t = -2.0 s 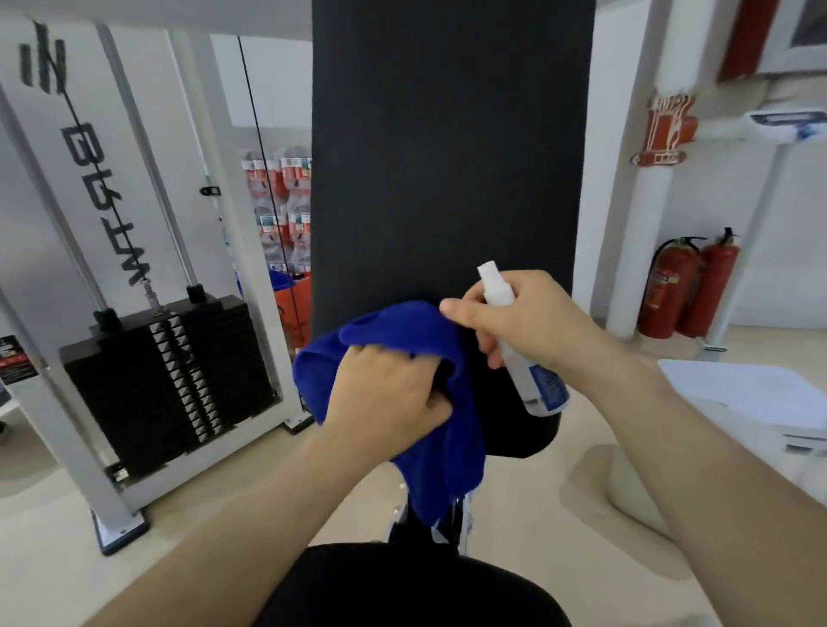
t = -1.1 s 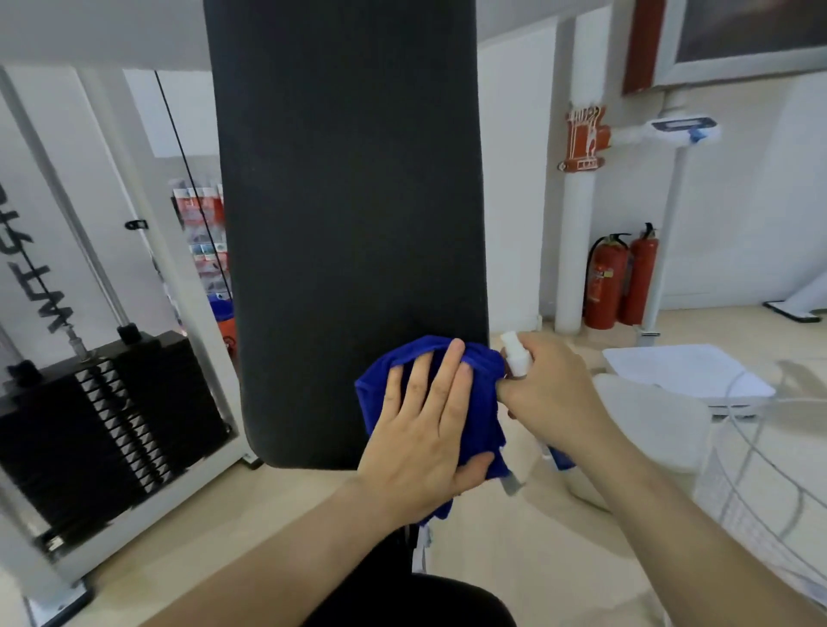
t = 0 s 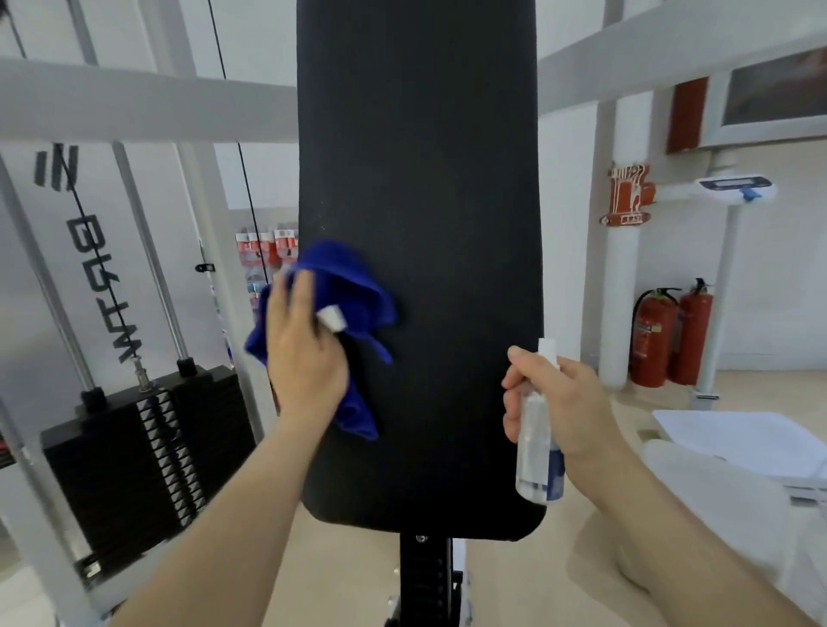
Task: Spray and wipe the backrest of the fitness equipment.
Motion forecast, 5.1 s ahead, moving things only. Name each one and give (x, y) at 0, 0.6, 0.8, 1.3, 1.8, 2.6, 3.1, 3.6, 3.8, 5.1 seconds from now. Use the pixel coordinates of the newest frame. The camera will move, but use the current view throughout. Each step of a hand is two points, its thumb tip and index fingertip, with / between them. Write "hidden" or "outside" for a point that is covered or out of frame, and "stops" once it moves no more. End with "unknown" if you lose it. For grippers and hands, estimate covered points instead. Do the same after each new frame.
blue cleaning cloth: (329, 317) (497, 251) (434, 118) (497, 211) outside outside outside outside outside outside
small clear spray bottle: (540, 429) (581, 374) (580, 250) outside outside outside outside outside outside outside
left hand: (319, 320)/(310, 269) (502, 271)/(537, 237) (440, 121)/(462, 81) (481, 238)/(536, 220) outside outside outside outside outside outside
right hand: (507, 351)/(508, 388) (569, 282)/(554, 334) (566, 160)/(549, 222) outside outside outside outside outside outside outside

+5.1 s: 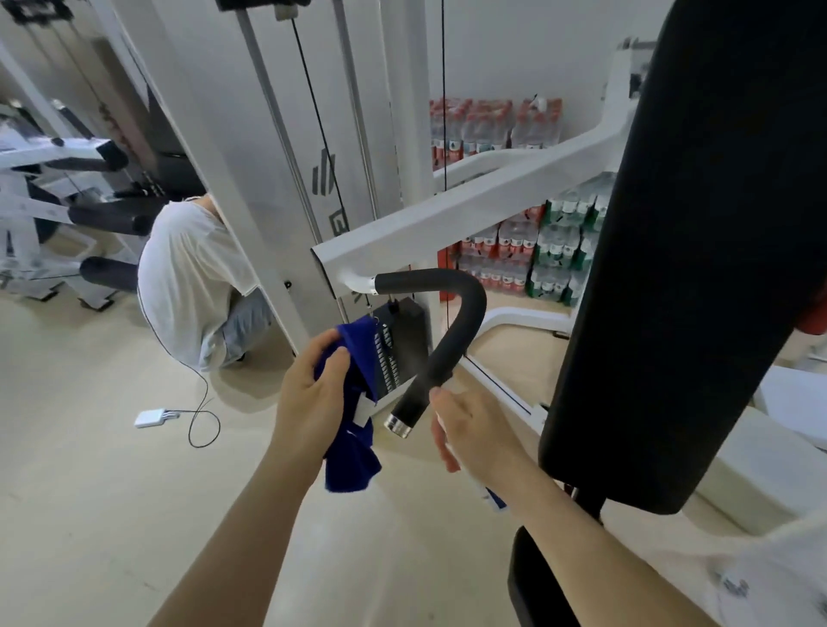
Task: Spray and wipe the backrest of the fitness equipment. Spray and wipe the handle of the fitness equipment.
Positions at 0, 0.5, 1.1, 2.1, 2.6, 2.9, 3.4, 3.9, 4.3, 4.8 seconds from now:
blue cleaning cloth: (351, 401) (378, 391) (386, 360) (413, 301) (399, 254) (416, 308) (461, 302) (452, 303) (452, 325) (434, 383)
small clear spray bottle: (476, 465) (510, 417) (463, 325) (487, 324) (514, 209) (520, 322) (531, 328) (498, 364) (522, 439) (481, 403)
left hand: (345, 351)/(360, 331) (371, 353)/(379, 328) (378, 329)/(385, 301) (406, 269)/(426, 238) (373, 210)/(397, 169) (412, 305)/(420, 282) (454, 304)/(489, 293) (472, 270)/(433, 273) (470, 338)/(447, 331) (402, 412)/(402, 386)
right hand: (434, 386)/(438, 441) (503, 332)/(483, 396) (441, 284)/(443, 338) (453, 288)/(449, 291) (493, 162)/(493, 167) (484, 275)/(489, 296) (505, 264)/(502, 274) (468, 305)/(477, 340) (477, 399)/(469, 406) (443, 344)/(451, 356)

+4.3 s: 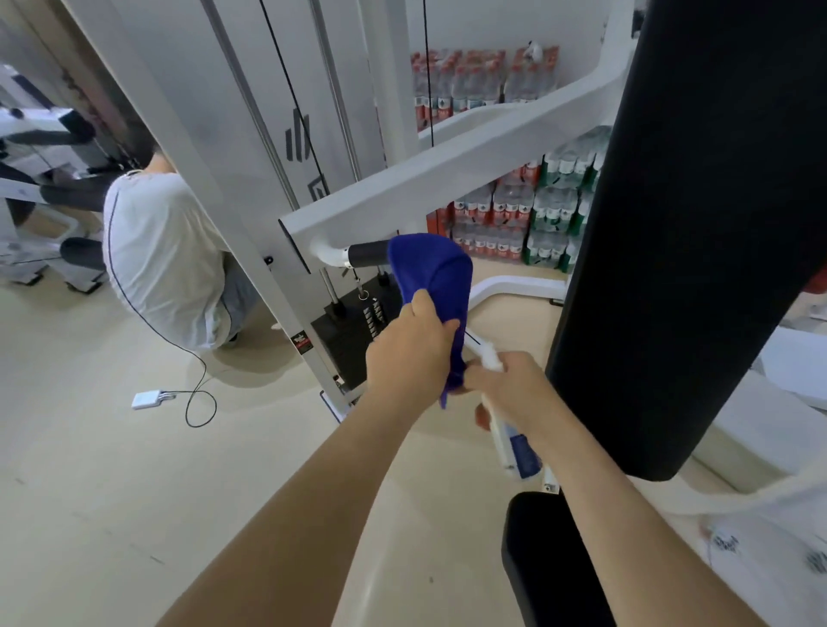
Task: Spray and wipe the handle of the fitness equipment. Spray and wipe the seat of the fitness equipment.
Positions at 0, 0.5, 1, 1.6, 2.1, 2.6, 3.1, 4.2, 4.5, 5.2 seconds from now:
blue cleaning cloth: (433, 297) (414, 361) (447, 334) (443, 295) (406, 273) (466, 306) (444, 388) (504, 568) (501, 561) (544, 563)
small clear spray bottle: (509, 418) (465, 381) (488, 303) (538, 295) (550, 321) (623, 357) (800, 485) (600, 579) (631, 581) outside
left hand: (453, 311)/(428, 304) (380, 393)/(381, 365) (458, 299)/(439, 303) (466, 325)/(484, 291) (385, 225)/(391, 260) (484, 272)/(474, 287) (444, 334)/(448, 360) (509, 552)/(497, 523) (501, 559)/(496, 520) (540, 543)/(544, 534)
right hand: (460, 377)/(453, 384) (422, 319)/(432, 331) (434, 259)/(450, 271) (477, 245)/(474, 257) (522, 269)/(516, 287) (597, 304)/(581, 328) (778, 380)/(747, 467) (568, 514)/(573, 561) (610, 519)/(609, 554) (669, 578)/(679, 616)

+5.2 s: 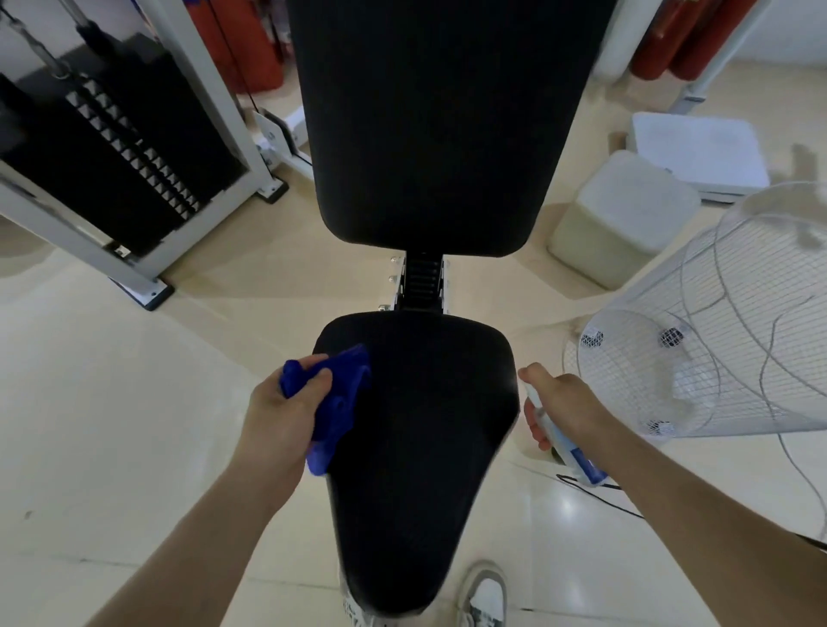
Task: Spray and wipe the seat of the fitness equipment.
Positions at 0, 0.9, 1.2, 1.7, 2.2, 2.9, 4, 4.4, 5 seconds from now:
blue cleaning cloth: (332, 401) (287, 602) outside (391, 515) (389, 490) (373, 411) (455, 387) (422, 480) (407, 447)
small clear spray bottle: (566, 437) outside outside (506, 506) (489, 414) (453, 341) (550, 341) (532, 416) (414, 357)
left hand: (325, 373)/(333, 358) (272, 594)/(255, 545) outside (458, 554)/(436, 491) (455, 517)/(449, 466) (388, 349)/(359, 315) (516, 381)/(489, 336) (481, 532)/(448, 467) (362, 390)/(325, 360)
right hand: (518, 374)/(528, 417) (430, 577)/outside (393, 604)/outside (425, 441)/(458, 505) (416, 372)/(452, 421) (384, 305)/(416, 346) (504, 361)/(509, 351) (473, 452)/(493, 444) (371, 372)/(374, 364)

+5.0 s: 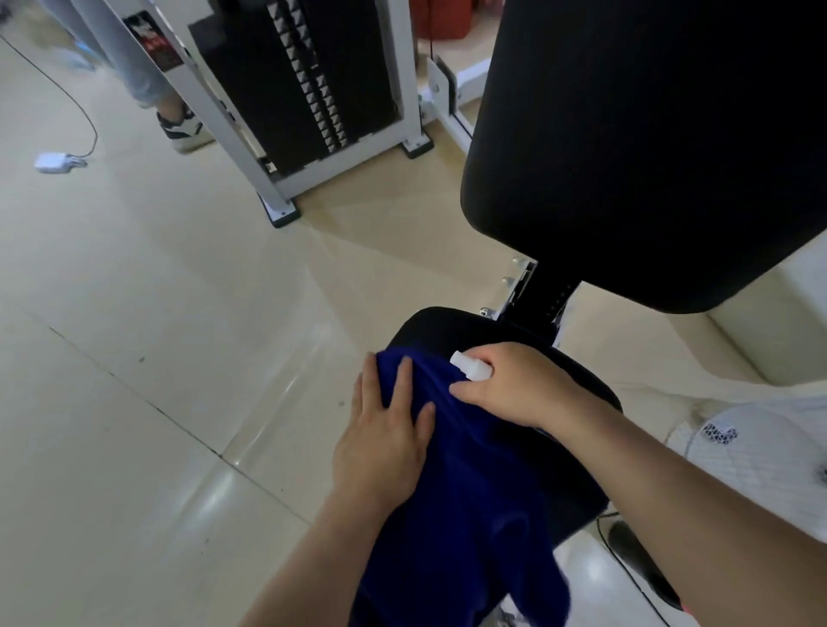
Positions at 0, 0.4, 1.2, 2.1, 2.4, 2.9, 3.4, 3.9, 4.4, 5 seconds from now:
blue cleaning cloth: (459, 485) (471, 401) (531, 455) (457, 479) (465, 383) (485, 217) (466, 290) (523, 263) (658, 336) (690, 312)
small clear spray bottle: (504, 388) (549, 328) (671, 443) (531, 404) (564, 366) (561, 280) (546, 300) (647, 352) (765, 406) (784, 397)
left hand: (433, 400)/(407, 350) (496, 324)/(494, 296) (596, 504)/(597, 429) (437, 383)/(405, 345) (421, 293)/(431, 313) (458, 177)/(483, 179) (440, 265)/(473, 265) (512, 252)/(520, 229) (654, 328)/(661, 318) (704, 277)/(693, 281)
right hand: (450, 385)/(456, 375) (512, 325)/(523, 327) (612, 433)/(615, 427) (480, 387)/(509, 401) (521, 338)/(534, 354) (528, 188)/(528, 262) (508, 193)/(509, 277) (618, 244)/(613, 324) (734, 298)/(715, 378) (753, 266)/(712, 336)

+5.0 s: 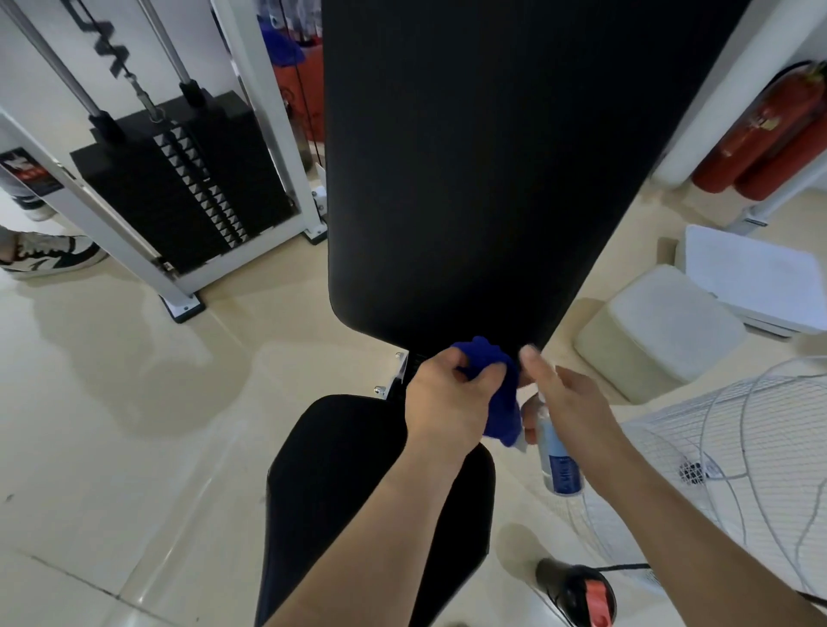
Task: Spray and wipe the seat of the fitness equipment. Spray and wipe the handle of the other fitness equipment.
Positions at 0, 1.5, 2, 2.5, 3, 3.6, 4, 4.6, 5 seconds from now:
blue cleaning cloth: (491, 385) (550, 303) outside (588, 225) hidden hidden hidden hidden hidden
small clear spray bottle: (556, 440) (581, 387) (723, 109) (687, 300) hidden hidden hidden hidden hidden
left hand: (496, 358)/(488, 362) (556, 312)/(564, 300) outside (588, 180)/(612, 199) unknown
right hand: (519, 349)/(514, 398) (564, 342)/(558, 329) (722, 9)/outside (624, 231)/(622, 225) unknown

